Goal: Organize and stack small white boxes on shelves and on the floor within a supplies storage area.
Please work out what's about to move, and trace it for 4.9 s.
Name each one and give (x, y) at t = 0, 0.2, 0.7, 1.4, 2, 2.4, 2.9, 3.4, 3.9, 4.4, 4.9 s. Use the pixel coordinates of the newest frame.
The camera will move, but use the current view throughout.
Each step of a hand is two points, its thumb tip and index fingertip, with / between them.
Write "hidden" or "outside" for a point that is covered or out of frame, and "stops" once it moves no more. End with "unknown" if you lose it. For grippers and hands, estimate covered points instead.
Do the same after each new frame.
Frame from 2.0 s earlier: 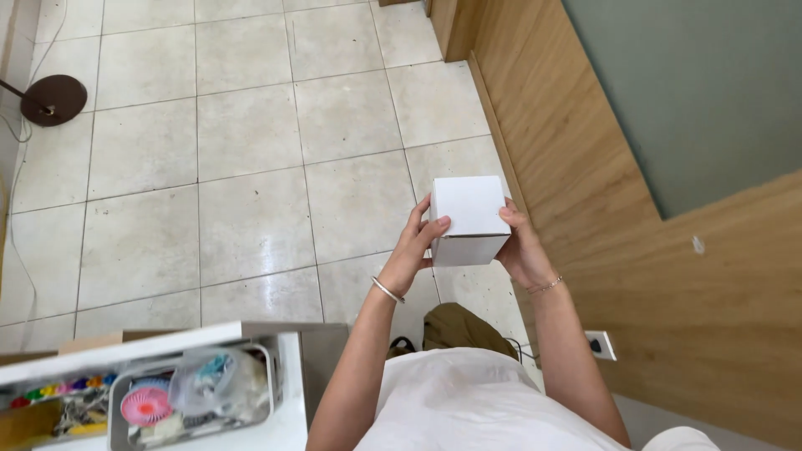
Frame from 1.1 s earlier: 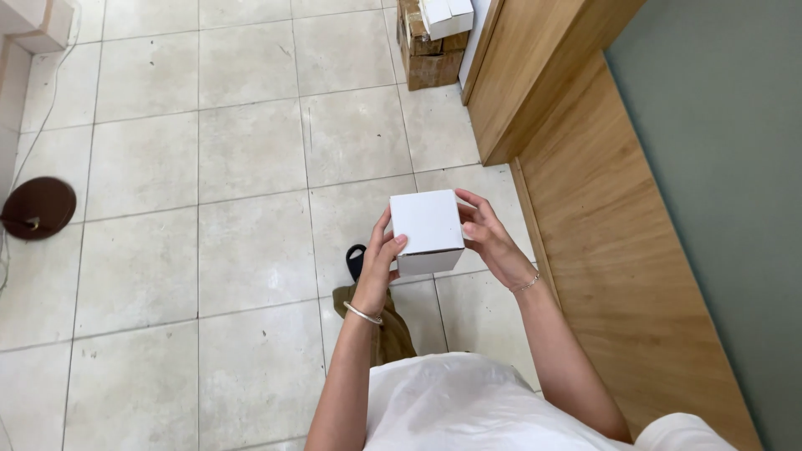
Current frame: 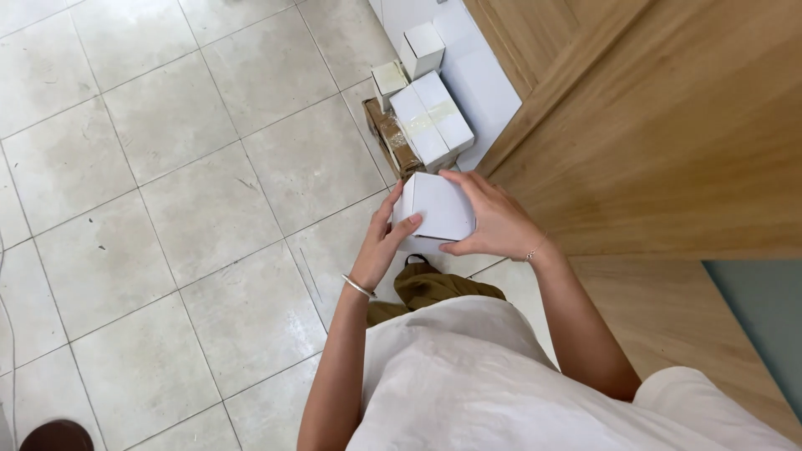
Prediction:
small white cardboard box: (435, 210) (445, 146) (445, 37) (451, 69) (450, 64) (450, 64) (450, 64) (450, 64) hidden hidden hidden
left hand: (416, 219)/(401, 182) (404, 147)/(406, 137) (389, 76)/(394, 72) (368, 67)/(374, 71) (401, 35)/(407, 38) (414, 31)/(422, 33) (433, 170)/(446, 175) (466, 383)/(475, 388) outside outside outside
right hand: (442, 252)/(441, 173) (452, 177)/(457, 109) (436, 63)/(474, 27) (438, 88)/(470, 67) (433, 89)/(466, 54) (445, 80)/(483, 63) (438, 258)/(454, 262) outside outside outside outside

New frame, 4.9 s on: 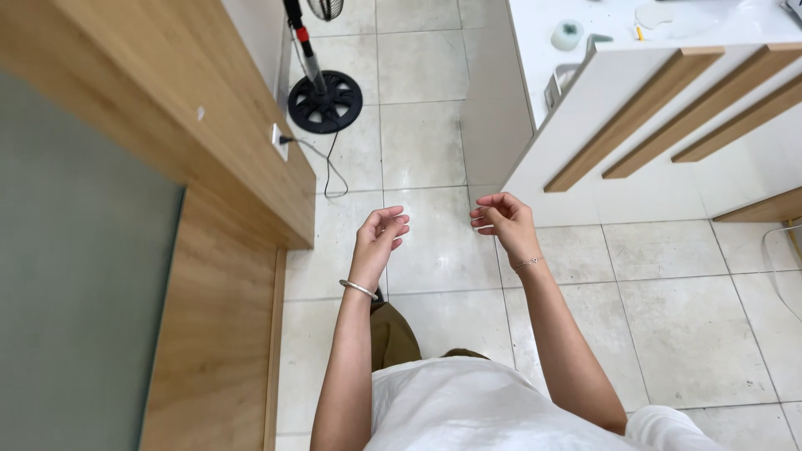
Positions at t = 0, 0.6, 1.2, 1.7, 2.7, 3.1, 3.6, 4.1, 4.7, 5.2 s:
left hand: (399, 219)/(402, 211) (390, 12)/(396, 11) outside outside outside outside outside outside outside outside
right hand: (487, 207)/(480, 204) (448, 22)/(445, 21) outside outside outside outside outside outside outside outside

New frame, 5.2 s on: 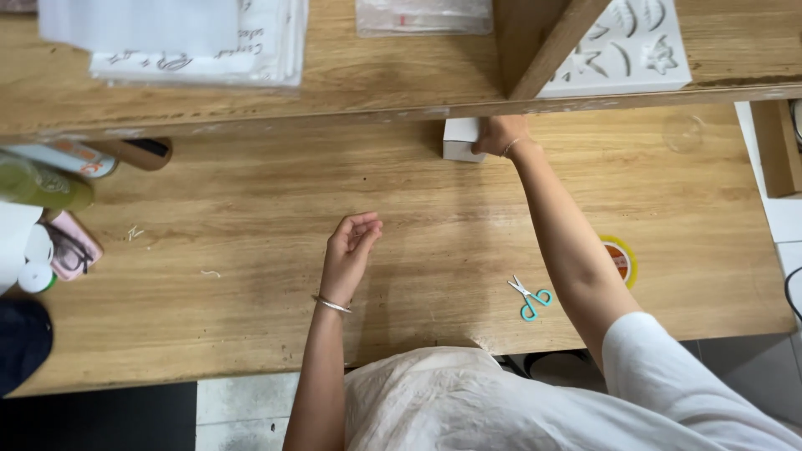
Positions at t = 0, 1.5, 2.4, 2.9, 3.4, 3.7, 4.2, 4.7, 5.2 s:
small white cardboard box: (464, 138) outside outside outside outside outside outside outside outside
left hand: (375, 229)/(375, 216) outside outside outside outside outside outside outside outside
right hand: (477, 155)/(481, 130) outside outside outside outside outside outside outside outside

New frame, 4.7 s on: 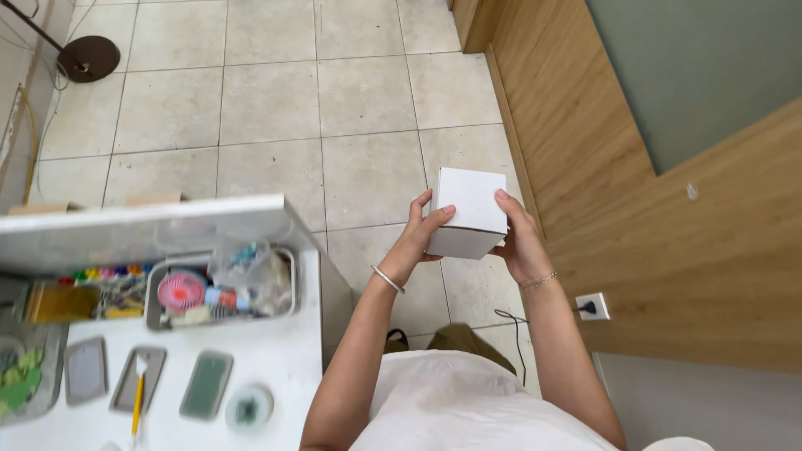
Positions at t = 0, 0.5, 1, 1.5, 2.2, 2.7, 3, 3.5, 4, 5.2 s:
small white cardboard box: (469, 212) (453, 37) outside outside outside outside outside outside outside outside
left hand: (447, 212)/(428, 193) (438, 18)/(422, 36) outside outside outside outside outside outside outside outside
right hand: (504, 194)/(483, 199) (479, 11)/(464, 38) outside outside outside outside outside outside outside outside

